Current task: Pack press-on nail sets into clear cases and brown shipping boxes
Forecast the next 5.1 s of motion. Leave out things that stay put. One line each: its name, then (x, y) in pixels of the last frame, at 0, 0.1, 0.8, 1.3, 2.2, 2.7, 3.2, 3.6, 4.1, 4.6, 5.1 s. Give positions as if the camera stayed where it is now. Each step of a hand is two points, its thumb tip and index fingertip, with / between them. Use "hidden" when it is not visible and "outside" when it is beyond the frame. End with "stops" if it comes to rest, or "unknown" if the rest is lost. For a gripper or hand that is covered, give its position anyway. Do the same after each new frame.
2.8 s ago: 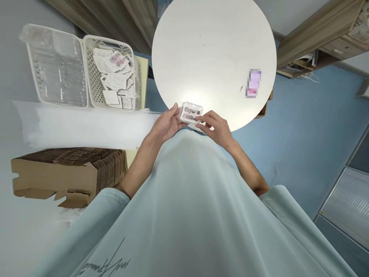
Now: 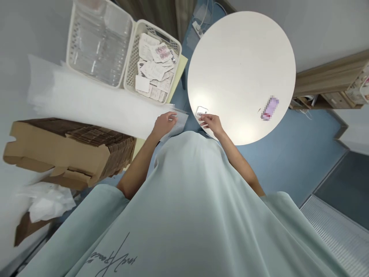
clear case of press-on nails: (202, 112) (202, 112) (202, 112) (202, 112) hidden hidden (201, 114) (201, 113) (219, 118) stops
white foam wrapping sheet: (104, 104) (104, 104) (99, 102) (92, 101) (227, 105) (229, 100) (227, 102) (226, 105) (229, 105) (232, 104) (225, 95)
left hand: (177, 119)/(177, 115) (160, 122)/(160, 117) (140, 121)/(142, 116) (143, 126)/(147, 123) (218, 117)/(206, 101) (217, 108)/(214, 100) (200, 122)/(204, 113) (196, 118)/(203, 110) (214, 124)/(220, 116) (216, 125)/(219, 116) (213, 116)/(211, 117)
right hand: (199, 115)/(199, 117) (189, 116)/(190, 117) (154, 125)/(155, 125) (148, 115)/(156, 109) (257, 108)/(250, 113) (242, 117)/(239, 122) (234, 115)/(234, 119) (230, 124)/(233, 123) (230, 131)/(231, 130) (228, 129)/(226, 130) (211, 123)/(209, 124)

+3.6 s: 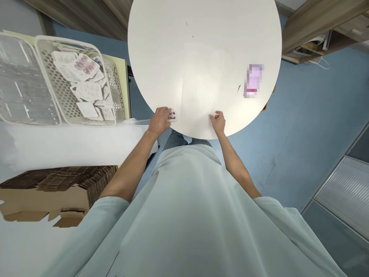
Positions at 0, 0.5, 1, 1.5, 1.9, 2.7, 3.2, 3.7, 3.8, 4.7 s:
clear case of press-on nails: (171, 115) (194, 113) (195, 114) (193, 115) (192, 115) hidden hidden hidden hidden hidden
white foam wrapping sheet: (197, 95) (202, 94) (204, 93) (193, 84) (192, 87) (194, 88) (193, 93) (190, 100) (190, 99) (188, 93)
left hand: (168, 123)/(173, 110) (191, 121)/(196, 110) (194, 122)/(196, 110) (186, 113)/(185, 115) (184, 116)/(184, 116) (197, 121)/(196, 111) (190, 131)/(198, 119) (192, 127)/(193, 117) (192, 123)/(191, 115) (188, 108)/(186, 106)
right hand: (210, 115)/(214, 112) (213, 123)/(214, 121) (207, 123)/(207, 124) (187, 122)/(186, 124) (195, 119)/(195, 119) (194, 116)/(196, 119) (200, 119)/(199, 122) (200, 123)/(194, 116) (197, 119)/(194, 115) (191, 107)/(191, 105)

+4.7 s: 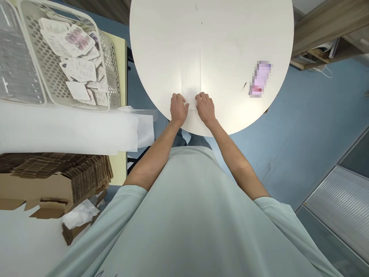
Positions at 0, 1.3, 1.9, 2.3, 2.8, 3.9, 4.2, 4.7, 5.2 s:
white foam wrapping sheet: (191, 85) (192, 93) (191, 95) (191, 108) (190, 102) (182, 106) (161, 87) stops
left hand: (190, 102)/(187, 99) (187, 105)/(185, 105) (189, 115)/(192, 102) (189, 124)/(190, 112) (186, 106)/(182, 110) (177, 110)/(178, 104) (156, 94)/(156, 86) (153, 105)/(155, 99) (147, 140)/(147, 134)
right hand: (193, 100)/(193, 98) (197, 102)/(198, 100) (194, 115)/(191, 103) (191, 124)/(191, 115) (195, 103)/(197, 104) (186, 110)/(188, 111) (166, 92)/(169, 92) (175, 101)/(176, 100) (186, 117)/(185, 118)

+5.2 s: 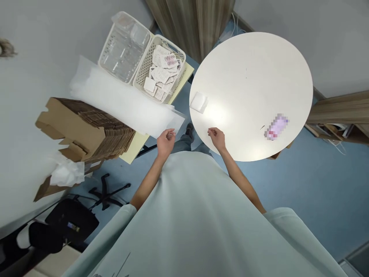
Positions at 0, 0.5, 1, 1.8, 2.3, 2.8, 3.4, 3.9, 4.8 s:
brown cardboard shipping box: (70, 129) (70, 129) (70, 129) (64, 131) (68, 131) (13, 139) (210, 117) (229, 125) (226, 123)
left hand: (173, 134)/(174, 130) (164, 131)/(167, 126) (97, 145)/(95, 143) (99, 143)/(103, 143) (98, 146)/(104, 145) (7, 171)/(21, 153) (192, 141)/(206, 138) (213, 142)/(221, 140) (204, 139)/(212, 137)
right hand: (208, 131)/(207, 131) (201, 136)/(201, 135) (142, 136)/(150, 133) (92, 148)/(94, 145) (112, 146)/(115, 146) (95, 149)/(100, 143) (233, 139)/(236, 140) (237, 145)/(239, 147) (227, 127)/(239, 121)

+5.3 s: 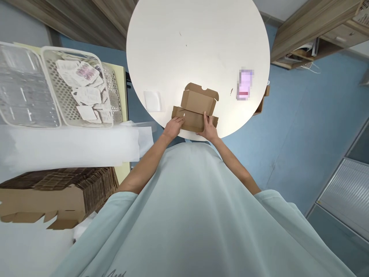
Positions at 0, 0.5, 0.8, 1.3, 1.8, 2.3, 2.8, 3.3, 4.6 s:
white foam wrapping sheet: (152, 101) (152, 101) (152, 101) (152, 101) (152, 101) (152, 101) (152, 101) (152, 101) (199, 107)
brown cardboard shipping box: (197, 109) (197, 108) (198, 107) (196, 109) (198, 107) (198, 108) (199, 106) (202, 102) (202, 102)
left hand: (178, 125)/(187, 121) (176, 120)/(176, 116) (185, 122)/(182, 119) (181, 122)/(183, 122) (183, 122)/(184, 120) (182, 122)/(183, 120) (185, 121)/(185, 121) (167, 108)/(163, 106) (196, 110)/(195, 110)
right hand: (192, 133)/(203, 110) (195, 128)/(202, 108) (195, 129)/(202, 109) (195, 129)/(200, 108) (214, 123)/(215, 123) (205, 119)/(207, 120) (211, 118)/(210, 120) (215, 116)/(215, 121) unknown

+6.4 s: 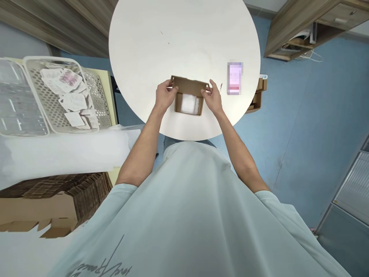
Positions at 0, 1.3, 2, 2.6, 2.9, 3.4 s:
brown cardboard shipping box: (189, 94) (191, 110) (191, 108) (194, 115) stops
left hand: (180, 86)/(178, 82) (181, 119)/(182, 120) unknown
right hand: (198, 87)/(203, 79) (200, 119)/(200, 123) (203, 119)/(202, 113) (206, 113)/(205, 113) (205, 113)/(205, 107) (205, 113)/(205, 108)

